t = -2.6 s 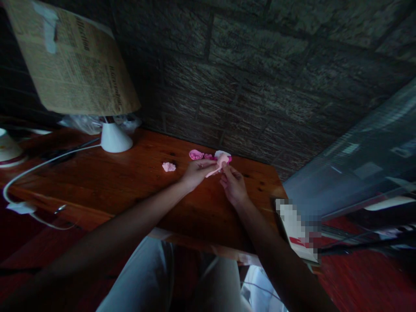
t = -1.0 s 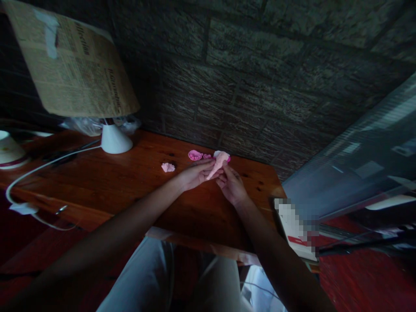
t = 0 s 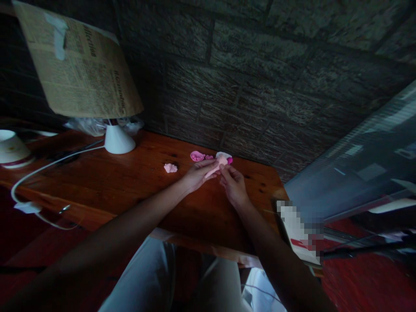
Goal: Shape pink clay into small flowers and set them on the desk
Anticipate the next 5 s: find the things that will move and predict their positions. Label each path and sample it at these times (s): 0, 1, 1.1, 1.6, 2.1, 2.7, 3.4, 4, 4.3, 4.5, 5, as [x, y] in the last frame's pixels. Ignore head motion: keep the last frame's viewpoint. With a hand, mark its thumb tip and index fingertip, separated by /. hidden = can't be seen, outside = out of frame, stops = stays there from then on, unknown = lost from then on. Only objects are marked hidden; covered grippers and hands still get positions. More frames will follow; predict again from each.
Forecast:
pale pink clay flower on a stick: [222, 162] [224, 164] [223, 164] [227, 161] [222, 163] [220, 164] [208, 182] stops
pale pink clay lump: [170, 168] [170, 168] [170, 168] [170, 168] [170, 168] [170, 168] [178, 162] [219, 165] [217, 164] [217, 166] [218, 169]
left hand: [220, 163]/[220, 160] [215, 168]/[220, 164] [214, 169]/[219, 165] [215, 165]/[217, 152] [219, 177]/[220, 159] [220, 175]/[221, 158] [182, 170]/[185, 163] [219, 172]/[220, 164] [216, 172]/[220, 162] [216, 172]/[219, 164] [219, 175]/[222, 171]
right hand: [220, 166]/[219, 171] [216, 171]/[221, 176] [216, 171]/[221, 177] [222, 167]/[225, 165] [221, 170]/[222, 167] [218, 171]/[219, 168] [211, 185]/[210, 179] [219, 171]/[219, 163] [219, 171]/[218, 165] [218, 171]/[218, 166] [217, 175]/[217, 172]

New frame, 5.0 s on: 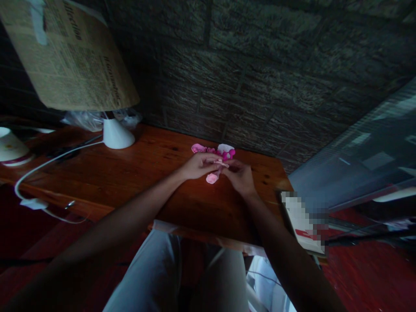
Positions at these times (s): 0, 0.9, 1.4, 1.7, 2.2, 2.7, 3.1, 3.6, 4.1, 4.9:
pale pink clay lump: [221, 162] [209, 150] [211, 152] [215, 154] [217, 158] [220, 160] [219, 161] [204, 154] [186, 162] [185, 165]
small pale pink clay piece: hidden [238, 154] [233, 154] [231, 159] [226, 161] [228, 163] [228, 165] [227, 160] [229, 162] [224, 159]
left hand: [222, 169]/[225, 164] [207, 151]/[211, 145] [211, 147]/[215, 147] [215, 151]/[219, 150] [216, 157]/[219, 151] [221, 166]/[221, 157] [221, 170]/[222, 163] [208, 158]/[210, 154] [191, 166]/[192, 162] [226, 166]/[230, 157]
right hand: [220, 168]/[220, 165] [238, 155]/[238, 154] [237, 155]/[234, 156] [232, 157]/[228, 159] [223, 162]/[221, 163] [222, 163]/[222, 164] [223, 166]/[221, 168] [225, 161]/[223, 159] [232, 160]/[228, 158] [228, 162]/[225, 159]

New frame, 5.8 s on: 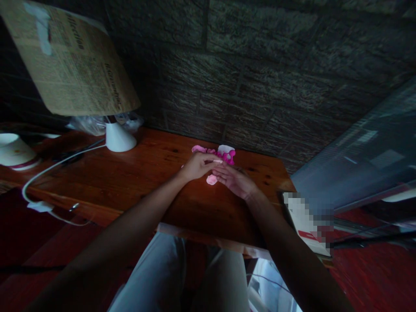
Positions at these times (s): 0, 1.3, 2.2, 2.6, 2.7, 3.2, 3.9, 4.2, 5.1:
small pale pink clay piece: [218, 161] [223, 165] [229, 165] [223, 164] [224, 164] [223, 166] [221, 163] [226, 165] [221, 162]
left hand: [220, 163]/[223, 164] [225, 175]/[229, 164] [226, 174]/[228, 162] [224, 169]/[226, 163] [225, 168]/[226, 163] [226, 172]/[229, 164] [225, 166]/[226, 165] [227, 165]/[229, 162] [222, 164]/[224, 166]

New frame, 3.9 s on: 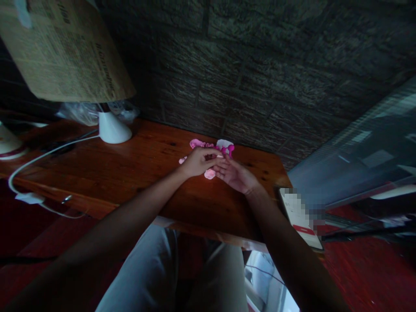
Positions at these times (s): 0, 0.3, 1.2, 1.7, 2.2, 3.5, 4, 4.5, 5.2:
left hand: [224, 159]/[225, 159] [226, 159]/[228, 156] [221, 158]/[223, 160] [223, 166]/[227, 158] [226, 165]/[226, 166] [227, 172]/[232, 158] [227, 170]/[231, 157] [227, 162]/[227, 160] [225, 155]/[223, 160]

